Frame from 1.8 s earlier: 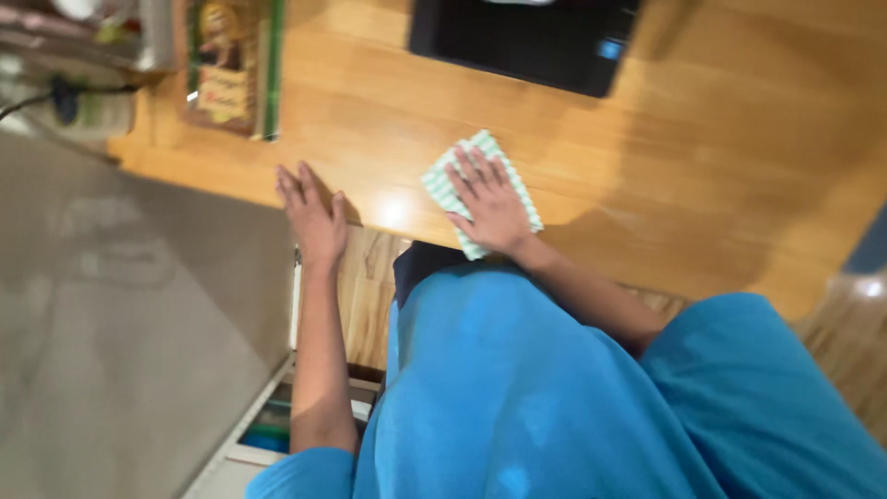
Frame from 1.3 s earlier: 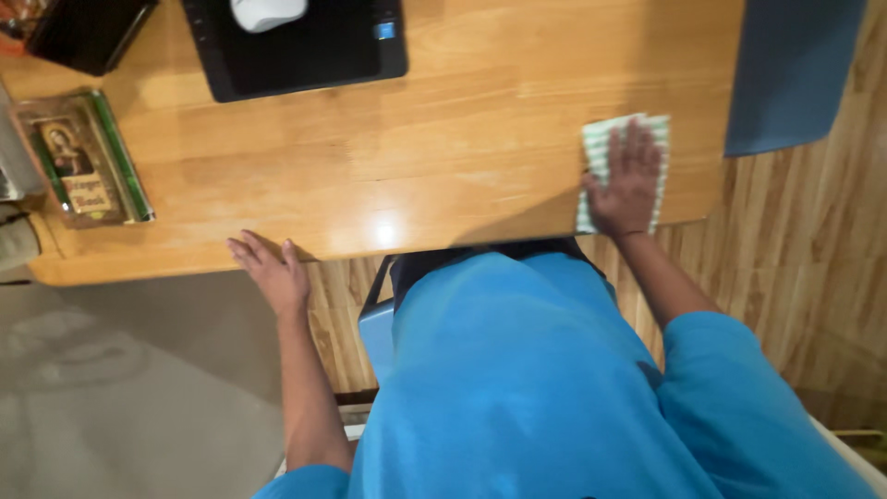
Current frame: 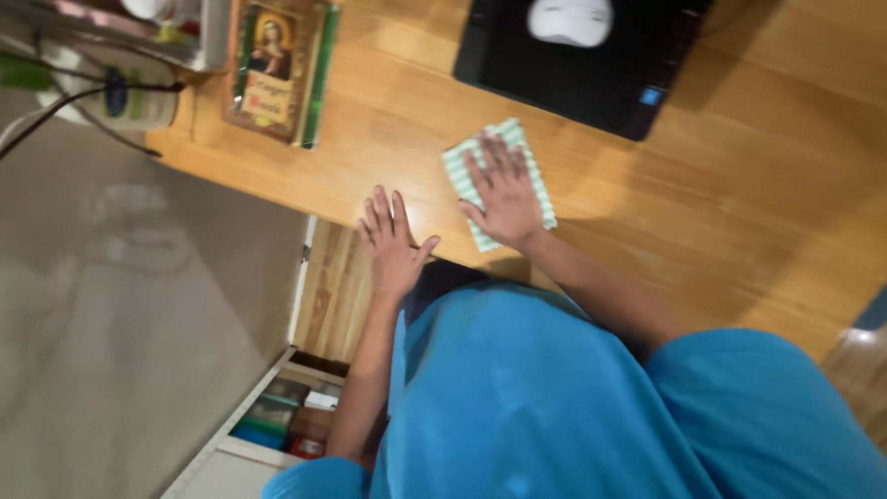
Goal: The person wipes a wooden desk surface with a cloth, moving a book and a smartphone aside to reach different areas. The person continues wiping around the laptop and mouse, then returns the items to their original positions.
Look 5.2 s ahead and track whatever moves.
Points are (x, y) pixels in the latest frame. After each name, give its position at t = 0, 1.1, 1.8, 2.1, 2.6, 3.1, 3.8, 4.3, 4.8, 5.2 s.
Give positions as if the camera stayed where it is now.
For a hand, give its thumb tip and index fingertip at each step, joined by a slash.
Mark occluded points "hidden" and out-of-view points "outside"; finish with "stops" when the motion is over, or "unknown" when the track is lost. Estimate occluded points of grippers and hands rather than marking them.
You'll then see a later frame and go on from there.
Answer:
green and white striped cloth: (499, 184) (422, 115) (711, 249) (869, 292) outside (760, 119) outside (807, 86) outside outside
left hand: (440, 235)/(390, 191) (430, 233)/(369, 172) (456, 223)/(415, 184) (555, 232)/(532, 191) (577, 233)/(556, 196) (575, 234)/(558, 198) (579, 228)/(563, 192) (594, 223)/(579, 187) (662, 204)/(660, 163) (669, 202)/(670, 158)
right hand: (461, 203)/(469, 149) (391, 127)/(391, 71) (676, 238)/(719, 204) (840, 268)/outside (864, 223)/outside (728, 109)/(769, 66) outside (782, 69)/(825, 26) outside outside

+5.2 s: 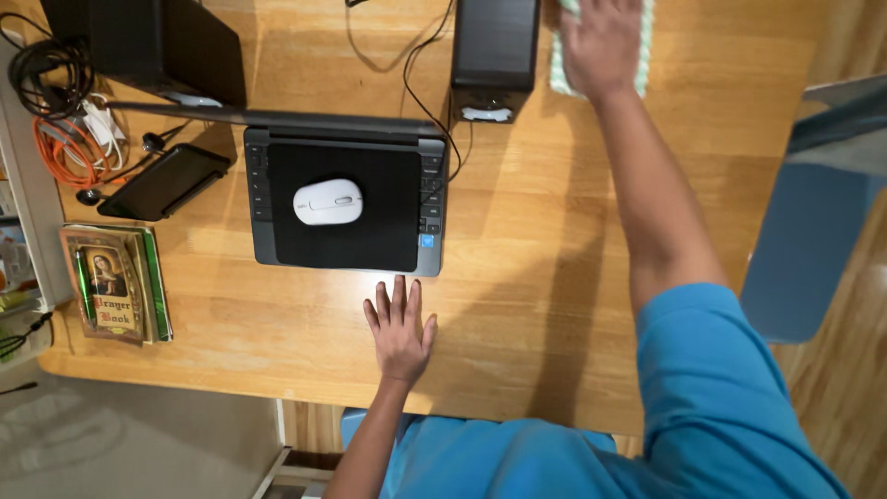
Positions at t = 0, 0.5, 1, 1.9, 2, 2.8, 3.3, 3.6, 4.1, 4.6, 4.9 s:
green and white striped cloth: (603, 42) (687, 57) (767, 72) (647, 422) (653, 398) (755, 82) (759, 44) (730, 149) (656, 413) (427, 399) (324, 404)
left hand: (433, 317)/(413, 283) (431, 319)/(414, 284) (425, 317)/(410, 281) (415, 315)/(398, 281) (414, 315)/(397, 280) (417, 321)/(400, 284) (418, 318)/(401, 284) (415, 317)/(399, 282) (409, 317)/(391, 282) (365, 355)/(353, 326) (291, 416)/(266, 397)

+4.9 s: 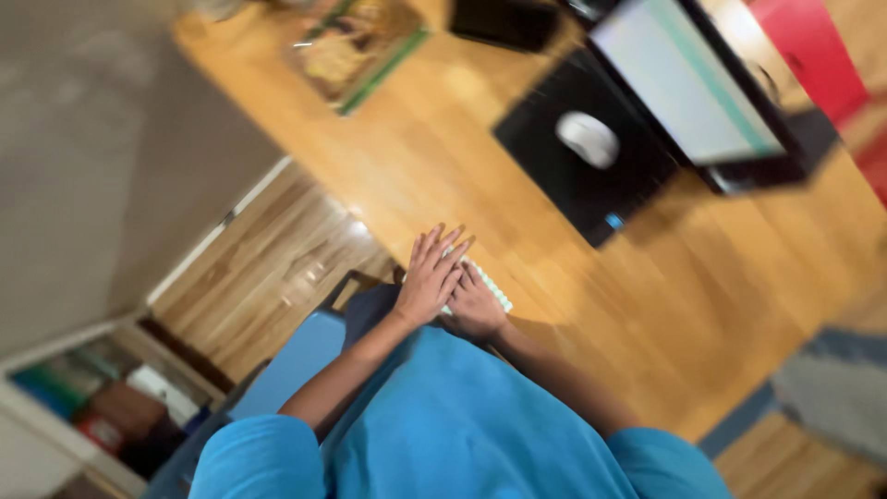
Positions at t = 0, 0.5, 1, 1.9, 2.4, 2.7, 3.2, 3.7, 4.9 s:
green and white striped cloth: (468, 287) (362, 172) (273, 85) (310, 102) (438, 170) (461, 107) (489, 253) (636, 301) outside
left hand: (459, 271)/(463, 238) (372, 169)/(335, 180) (276, 75)/(230, 74) (337, 119)/(307, 86) (400, 177)/(400, 149) (406, 177)/(399, 141) (437, 206)/(434, 163) (550, 303)/(575, 276) (692, 310)/(725, 294)
right hand: (443, 314)/(439, 278) (388, 187)/(368, 146) (403, 156)/(403, 119) (399, 145)/(401, 109) (408, 179)/(422, 146) (429, 114)/(447, 78) (466, 265)/(477, 229) (612, 288)/(635, 279) outside

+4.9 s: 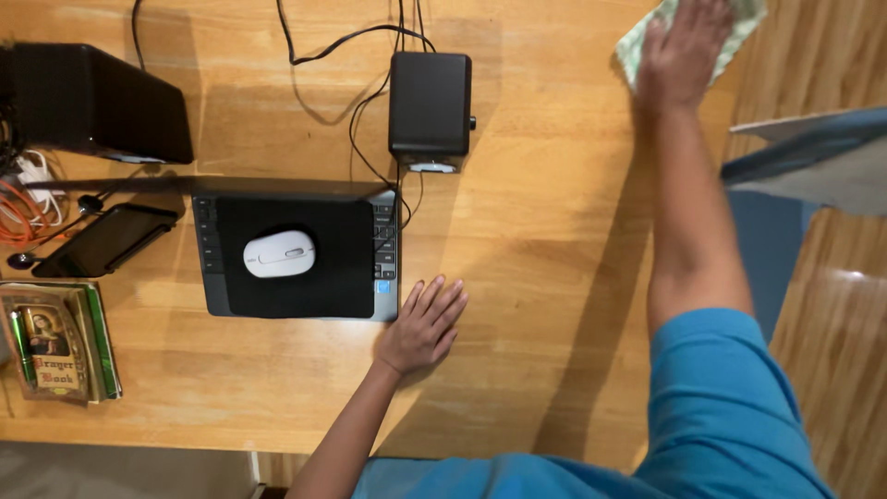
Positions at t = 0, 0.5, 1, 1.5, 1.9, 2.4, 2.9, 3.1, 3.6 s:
green and white striped cloth: (686, 35) (550, 13) (628, 24) (615, 17) (544, 29) (608, 157) (456, 299) stops
left hand: (455, 330)/(465, 293) (458, 328)/(468, 290) (452, 328)/(463, 291) (451, 325)/(463, 289) (447, 327)/(458, 291) (445, 330)/(455, 295) (450, 341)/(447, 297) stops
right hand: (656, 24)/outside (531, 3)/(534, 5) (612, 1)/(616, 6) (589, 7)/outside (523, 12)/(525, 7) (577, 173)/(603, 132) (451, 289)/(443, 264) (442, 208)/(456, 152) (439, 169)/(426, 45)

